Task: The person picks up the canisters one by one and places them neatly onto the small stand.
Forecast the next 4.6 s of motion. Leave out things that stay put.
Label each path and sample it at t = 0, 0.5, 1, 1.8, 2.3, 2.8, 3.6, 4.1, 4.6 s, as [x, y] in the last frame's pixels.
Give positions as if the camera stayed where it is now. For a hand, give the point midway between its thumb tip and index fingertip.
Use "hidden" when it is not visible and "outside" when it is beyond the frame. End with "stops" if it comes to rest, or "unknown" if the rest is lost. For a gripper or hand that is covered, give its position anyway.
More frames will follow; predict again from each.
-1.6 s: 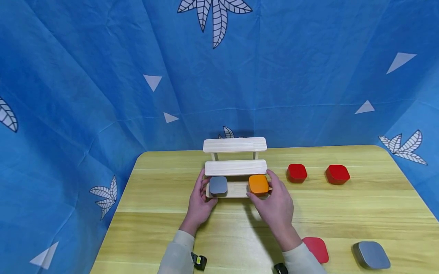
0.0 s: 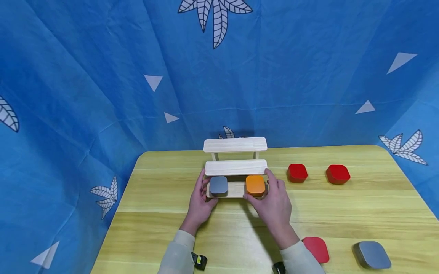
right hand: [256, 182] [258, 183] [265, 188] [273, 197] [279, 202] [286, 210] [295, 222] [298, 231] [303, 237]

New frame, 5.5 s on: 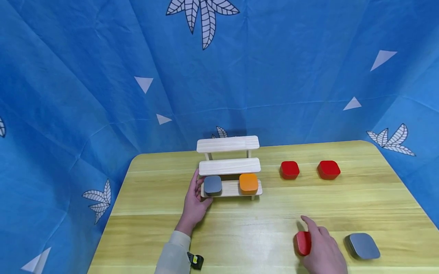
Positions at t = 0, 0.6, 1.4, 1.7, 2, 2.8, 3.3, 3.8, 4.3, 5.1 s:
red square canister: [303, 243] [302, 242] [299, 229] [296, 226] [292, 223] [285, 216] [281, 209] [275, 206] [267, 202] [255, 206]
right hand: [304, 236] [302, 234] [298, 226] [296, 222] [293, 220] [287, 213] [282, 207] [276, 203] [269, 199] [261, 196]

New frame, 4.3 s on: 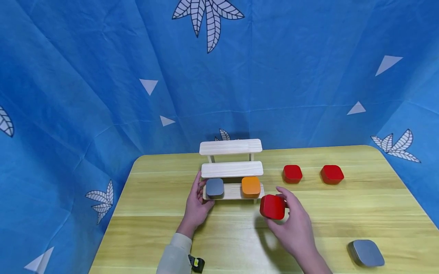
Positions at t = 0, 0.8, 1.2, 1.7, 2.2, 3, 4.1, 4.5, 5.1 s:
red square canister: [272, 207] [264, 204] [259, 200] [253, 196] [248, 191] [238, 184] [226, 174] [225, 174] [223, 171]
right hand: [272, 203] [264, 200] [259, 197] [252, 194] [247, 189] [238, 183] [227, 175] [226, 174] [224, 171]

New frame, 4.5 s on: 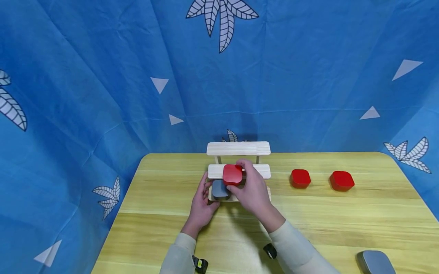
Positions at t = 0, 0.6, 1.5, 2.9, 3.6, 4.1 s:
red square canister: [233, 174] [230, 172] [224, 168] stops
right hand: [233, 175] [231, 171] [225, 168] [227, 168] [233, 168] [241, 167]

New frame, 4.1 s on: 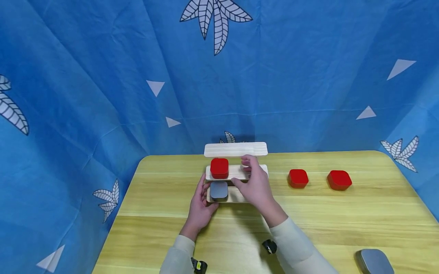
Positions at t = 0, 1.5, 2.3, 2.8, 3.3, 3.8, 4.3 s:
right hand: [238, 168] [262, 167] [272, 168] [275, 168] [278, 169] [283, 170] [287, 173]

